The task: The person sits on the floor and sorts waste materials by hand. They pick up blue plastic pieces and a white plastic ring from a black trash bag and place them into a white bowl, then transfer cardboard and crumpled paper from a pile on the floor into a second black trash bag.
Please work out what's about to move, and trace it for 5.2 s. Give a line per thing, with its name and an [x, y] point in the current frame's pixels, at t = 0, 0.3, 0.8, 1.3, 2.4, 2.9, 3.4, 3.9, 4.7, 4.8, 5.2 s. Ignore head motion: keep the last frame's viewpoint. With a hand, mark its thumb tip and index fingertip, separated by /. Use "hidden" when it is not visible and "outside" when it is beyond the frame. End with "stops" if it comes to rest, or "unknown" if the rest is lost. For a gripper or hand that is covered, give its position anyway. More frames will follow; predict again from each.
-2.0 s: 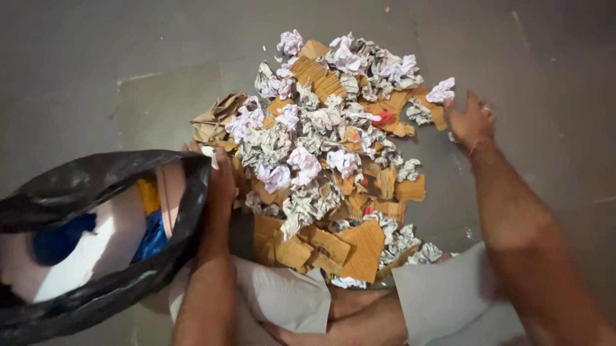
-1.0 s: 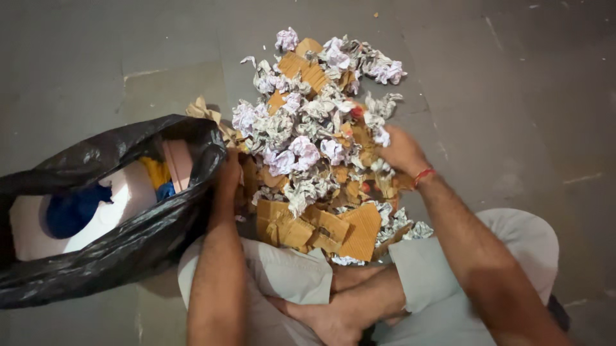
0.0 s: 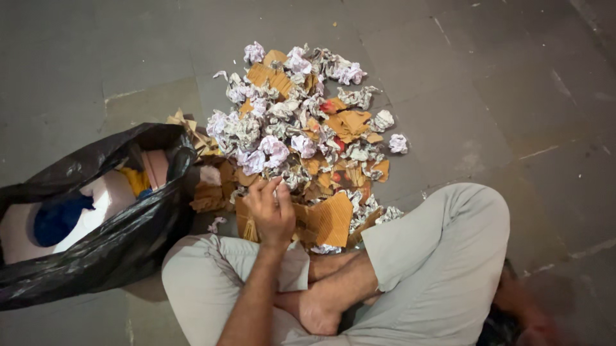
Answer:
empty black trash bag: [499, 325] [536, 235] [420, 109] [344, 118] [377, 144] [384, 110] [405, 92] [440, 113] [433, 96] [433, 104] [441, 94]
left hand: [282, 186]/[278, 179] [289, 181]/[287, 175] [402, 148]/[386, 116] [307, 122]/[327, 121] [323, 131]/[330, 117] [261, 96]/[251, 81] [304, 138]/[312, 115] [320, 146]/[340, 135] [416, 134]/[433, 116] [403, 122]/[404, 92] [354, 92]/[373, 56]
right hand: [487, 258]/[493, 260] [516, 245]/[520, 239] [465, 103]/[440, 105] [408, 158]/[406, 136] [420, 154]/[430, 138] [499, 64]/[474, 67] [480, 148]/[484, 127] [536, 109]/[536, 105] [490, 147]/[519, 57] [495, 147]/[510, 68] [552, 108]/[543, 91]

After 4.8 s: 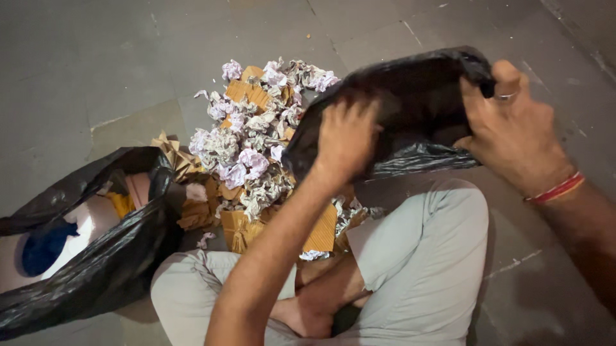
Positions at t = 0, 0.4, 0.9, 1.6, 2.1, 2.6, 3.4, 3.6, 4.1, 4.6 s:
empty black trash bag: [399, 111] [409, 100] [403, 106] [418, 125] [433, 142] [477, 142] [453, 144] [441, 147] [430, 144] [438, 151]
small cardboard piece: hidden hidden hidden hidden hidden hidden hidden hidden [372, 234] [417, 141]
left hand: [375, 130]/[373, 101] [328, 104]/[341, 69] [314, 127]/[334, 72] [329, 128]/[348, 105] [395, 153]/[387, 135] [384, 210]/[372, 180] [365, 181]/[355, 146] [358, 183]/[354, 155] [333, 179]/[338, 156] [358, 205]/[355, 171]
right hand: [461, 148]/[463, 73] [514, 106]/[505, 91] [508, 129]/[485, 91] [509, 168]/[515, 141] [490, 142]/[506, 131] [538, 154]/[561, 135] [330, 227]/[326, 220] [312, 203]/[318, 203] [412, 237]/[405, 221] [421, 131]/[412, 123]

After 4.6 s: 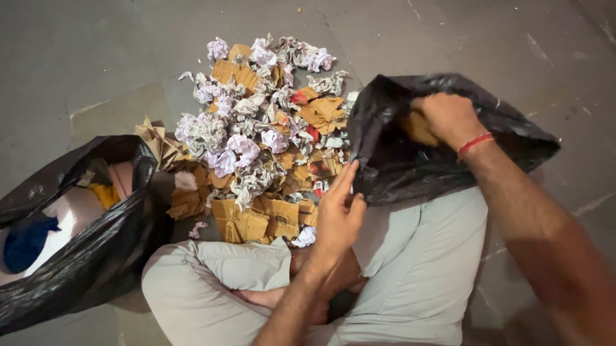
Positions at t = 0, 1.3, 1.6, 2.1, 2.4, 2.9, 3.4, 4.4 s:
small cardboard piece: [420, 127] [397, 155] hidden hidden hidden hidden hidden hidden
large flat cardboard piece: [307, 213] [305, 216] [344, 183] [409, 154] [414, 138] [414, 139] hidden hidden
narrow cardboard strip: [283, 216] hidden hidden hidden [295, 204] [315, 179] [405, 143] [400, 146]
ragged cardboard piece: [251, 224] [251, 224] [251, 224] [251, 224] [251, 224] [251, 224] [251, 224] [236, 208]
left hand: [358, 196]/[354, 161] [286, 198]/[272, 174] [307, 194]/[294, 171] [328, 218]/[318, 199] [318, 222]/[315, 209] [282, 193]/[284, 188] [287, 201]/[283, 196] [235, 216]/[224, 214]
right hand: [424, 116]/[414, 108] [406, 116]/[404, 110] [398, 159]/[362, 142] [429, 134]/[420, 131] [444, 123]/[454, 122] [378, 163]/[361, 143] [426, 130]/[417, 124] [408, 117]/[406, 114]

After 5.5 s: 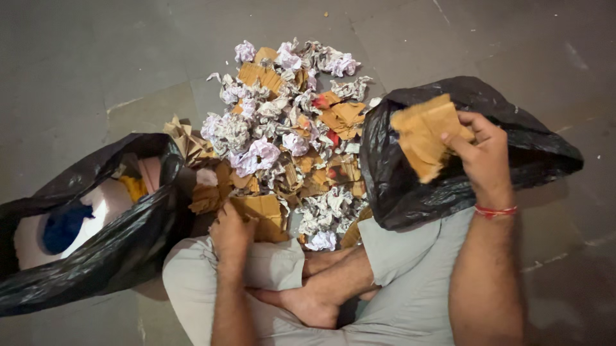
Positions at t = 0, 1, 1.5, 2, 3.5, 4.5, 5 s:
empty black trash bag: [462, 149] [462, 149] [462, 149] [462, 149] [457, 126] [429, 159] [438, 157]
ragged cardboard piece: [429, 135] [436, 153] hidden hidden hidden hidden hidden
creased rectangular cardboard piece: [260, 217] [323, 199] [428, 178] [445, 138] [440, 139] hidden hidden
torn corrugated cardboard with red mark: [339, 173] [339, 173] [339, 173] [339, 173] [393, 161] [330, 150] [341, 160]
left hand: [256, 221]/[225, 200] [292, 205]/[288, 193] [293, 204]/[294, 198] [299, 203]/[297, 199] [365, 168]/[365, 164] [314, 193]/[311, 182] [323, 200]/[319, 184]
right hand: [446, 135]/[448, 120] [359, 186]/[355, 168] [453, 149]/[440, 146] [462, 137]/[468, 129] [425, 189]/[421, 173] [423, 206]/[427, 171] [367, 180]/[372, 166]

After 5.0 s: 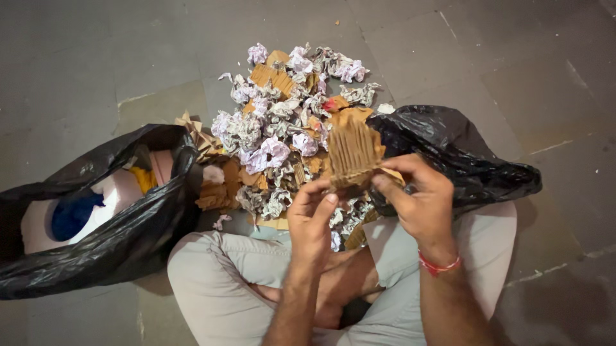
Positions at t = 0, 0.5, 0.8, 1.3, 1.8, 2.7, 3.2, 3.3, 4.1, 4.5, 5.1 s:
empty black trash bag: [445, 156] [444, 163] [448, 158] [454, 147] [450, 124] [394, 128] stops
torn corrugated cardboard with red mark: [356, 152] [423, 134] [423, 162] [434, 153] [403, 141] [403, 141] [403, 141] [403, 141] hidden hidden hidden
crumpled newspaper ball: hidden [323, 209] [323, 209] [323, 209] [329, 205] [338, 200] [338, 197] [335, 192] [438, 124] [416, 130] [402, 143]
crumpled newspaper wad: hidden hidden hidden hidden hidden hidden hidden hidden [313, 213] [323, 209] [310, 184]
crumpled white paper ball: [335, 240] [335, 240] [335, 240] [335, 240] [335, 240] [335, 240] [335, 240] [335, 240] [334, 230] [334, 226] [316, 204]
left hand: [331, 195]/[327, 180] [385, 173]/[382, 170] [389, 165]/[376, 146] [377, 165]/[365, 128] [356, 170]/[346, 126] [330, 204]/[327, 196] [331, 197]/[332, 197] [330, 198]/[322, 193] [337, 234]/[333, 221] [330, 219]/[327, 210] [311, 198]/[306, 193]
right hand: [375, 177]/[380, 163] [432, 145]/[429, 137] [441, 158]/[427, 149] [446, 145]/[469, 114] [452, 114]/[506, 48] [339, 210]/[339, 173] [343, 214]/[330, 187] [332, 208]/[337, 172] [425, 109]/[430, 120] [411, 135]/[412, 119] [326, 221]/[320, 180]

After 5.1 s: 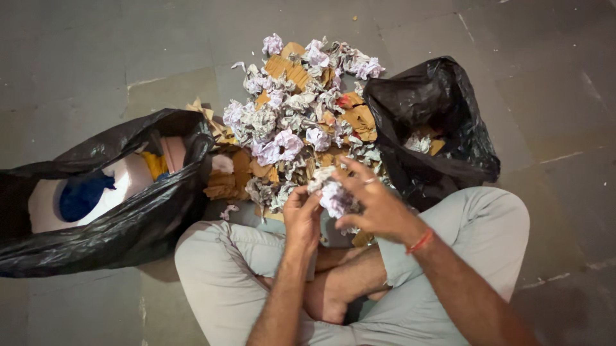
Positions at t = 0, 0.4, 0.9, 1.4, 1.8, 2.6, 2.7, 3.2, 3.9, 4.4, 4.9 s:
empty black trash bag: [431, 130] [431, 130] [431, 130] [431, 130] [431, 130] [431, 130] [431, 130] [431, 130] [433, 152] [436, 157] [430, 164]
crumpled newspaper wad: [322, 179] [325, 179] [359, 168] [363, 176] [363, 171] [420, 145] [457, 124] [423, 136] [427, 153] stops
crumpled white paper ball: [334, 199] [330, 193] [314, 200] [308, 210] [312, 211] [315, 212] [317, 212] [317, 206] [368, 193] [404, 184] [452, 146]
left hand: [319, 193]/[314, 188] [323, 197]/[313, 179] [306, 199]/[309, 183] [297, 197]/[305, 196] [302, 189]/[308, 196] [301, 188]/[311, 200] [303, 188]/[312, 199] [307, 188]/[309, 191] [392, 194]/[366, 169] [373, 176]/[392, 164] [419, 188]/[383, 154]
right hand: [337, 217]/[333, 175] [330, 203]/[327, 171] [358, 173]/[359, 163] [362, 178]/[361, 167] [364, 172]/[365, 159] [417, 133]/[409, 126] [449, 100]/[442, 118] [416, 138]/[421, 125] [402, 217]/[407, 212] [413, 229]/[403, 203] [448, 149]/[451, 137]

